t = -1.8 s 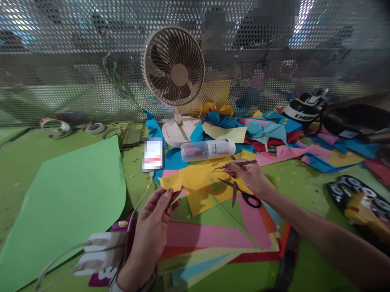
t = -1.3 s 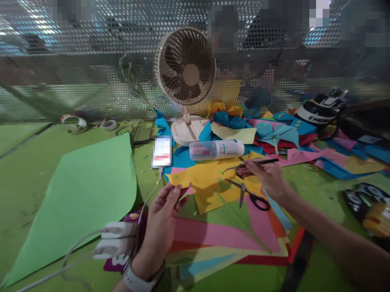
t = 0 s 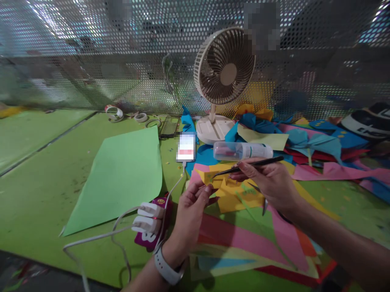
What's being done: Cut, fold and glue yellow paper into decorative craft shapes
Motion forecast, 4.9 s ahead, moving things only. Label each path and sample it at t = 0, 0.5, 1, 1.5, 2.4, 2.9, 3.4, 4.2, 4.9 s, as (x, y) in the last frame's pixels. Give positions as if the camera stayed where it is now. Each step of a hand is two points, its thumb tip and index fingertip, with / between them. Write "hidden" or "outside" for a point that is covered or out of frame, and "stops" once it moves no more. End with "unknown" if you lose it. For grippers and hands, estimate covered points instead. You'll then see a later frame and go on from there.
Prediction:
metal tweezers: (249, 165) (249, 166) (250, 168) (249, 167) (248, 167) (249, 169) (250, 172) (243, 179) (258, 183)
yellow paper strip: (214, 180) (215, 180) (215, 179) (215, 179) (215, 180) (215, 180) (214, 182) (217, 183) (227, 189)
left hand: (209, 181)/(210, 179) (212, 188)/(210, 182) (212, 188)/(210, 183) (212, 188)/(211, 182) (211, 188)/(212, 181) (211, 188)/(209, 183) (210, 187)/(209, 185) (215, 192)/(214, 187) (227, 203)/(220, 197)
right hand: (240, 166)/(237, 167) (241, 168)/(237, 168) (245, 166)/(239, 165) (243, 166)/(238, 166) (242, 164)/(237, 167) (243, 168)/(237, 168) (241, 171)/(237, 174) (226, 178)/(220, 175) (235, 184)/(228, 177)

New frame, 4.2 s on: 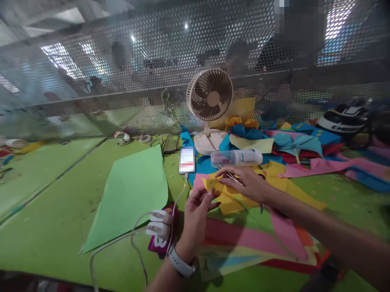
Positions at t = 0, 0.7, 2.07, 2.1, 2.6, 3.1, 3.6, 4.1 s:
metal tweezers: (235, 179) (246, 180) (261, 235) stops
yellow paper strip: (214, 186) (223, 189) (208, 177) (209, 176) (208, 180) (211, 184) stops
yellow hot glue gun: hidden outside hidden hidden hidden (267, 207) (248, 202) (249, 202)
left hand: (213, 193)/(213, 189) (223, 200)/(218, 197) (207, 189)/(202, 186) (207, 189)/(202, 187) (206, 191)/(204, 190) (210, 192)/(209, 192) (212, 193)/(210, 193) (213, 194)/(211, 193)

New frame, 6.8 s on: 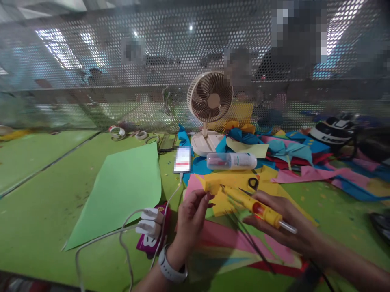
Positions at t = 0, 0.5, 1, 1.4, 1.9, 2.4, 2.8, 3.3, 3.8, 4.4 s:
metal tweezers: (251, 243) (251, 243) (251, 243) (251, 243) (255, 224) (253, 209) (280, 190) (274, 189) (272, 188) (271, 189)
yellow paper strip: (213, 187) (208, 179) (206, 177) (202, 176) (201, 175) (203, 176) stops
yellow hot glue gun: (256, 208) (346, 233) outside stops
left hand: (209, 198)/(209, 194) (203, 190)/(201, 187) (201, 188)/(200, 185) (198, 187)/(198, 184) (197, 186)/(196, 184) (200, 186)/(198, 184) stops

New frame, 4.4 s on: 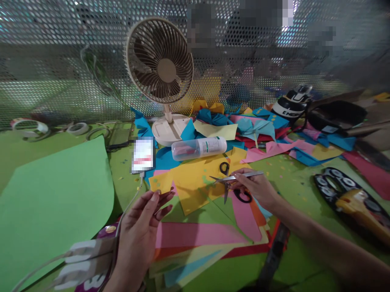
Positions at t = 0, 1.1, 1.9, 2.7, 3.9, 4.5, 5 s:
metal tweezers: (239, 177) (234, 181) (206, 182) (203, 184) (206, 181) (209, 188) (237, 182)
yellow paper strip: (162, 182) (167, 190) (167, 192) (167, 192) (178, 203) (179, 207) (175, 207)
left hand: (159, 197)/(156, 193) (162, 203)/(163, 200) (164, 205)/(166, 202) (164, 205)/(165, 202) (178, 207)/(177, 210) (188, 222)/(186, 204) (183, 214)/(182, 205)
right hand: (235, 174)/(234, 177) (229, 177)/(230, 173) (201, 177)/(207, 173) (199, 178)/(206, 175) (196, 192)/(189, 179) (193, 200)/(187, 182) (220, 181)/(204, 162)

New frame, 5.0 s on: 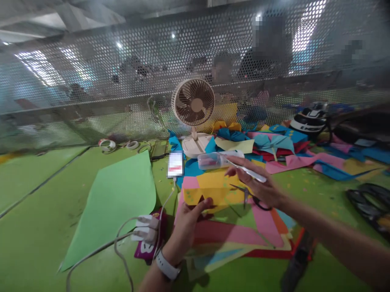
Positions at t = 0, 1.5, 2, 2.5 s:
metal tweezers: (246, 170) (249, 228) stops
yellow paper strip: (204, 196) (191, 192) (195, 193) (197, 194)
left hand: (210, 201)/(209, 197) (200, 194)/(201, 194) (203, 197)/(204, 195) (206, 198)/(207, 196)

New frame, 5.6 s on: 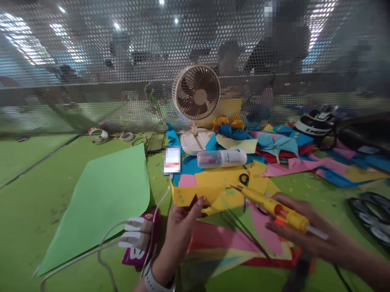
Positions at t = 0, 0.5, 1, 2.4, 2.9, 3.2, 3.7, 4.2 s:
metal tweezers: (250, 234) (250, 234) (250, 234) (261, 197) (242, 173) (240, 175) stops
yellow paper strip: (195, 195) (191, 191) (188, 189) (185, 189) stops
yellow hot glue gun: (275, 208) outside outside (377, 223) stops
left hand: (205, 201)/(204, 198) (201, 197)/(199, 193) (199, 196)/(195, 191) (196, 195)/(192, 192) stops
right hand: (272, 225)/(271, 213) outside (362, 242)/(362, 236) (252, 195)/(252, 204) (240, 174)/(236, 174) (237, 177)/(234, 176) stops

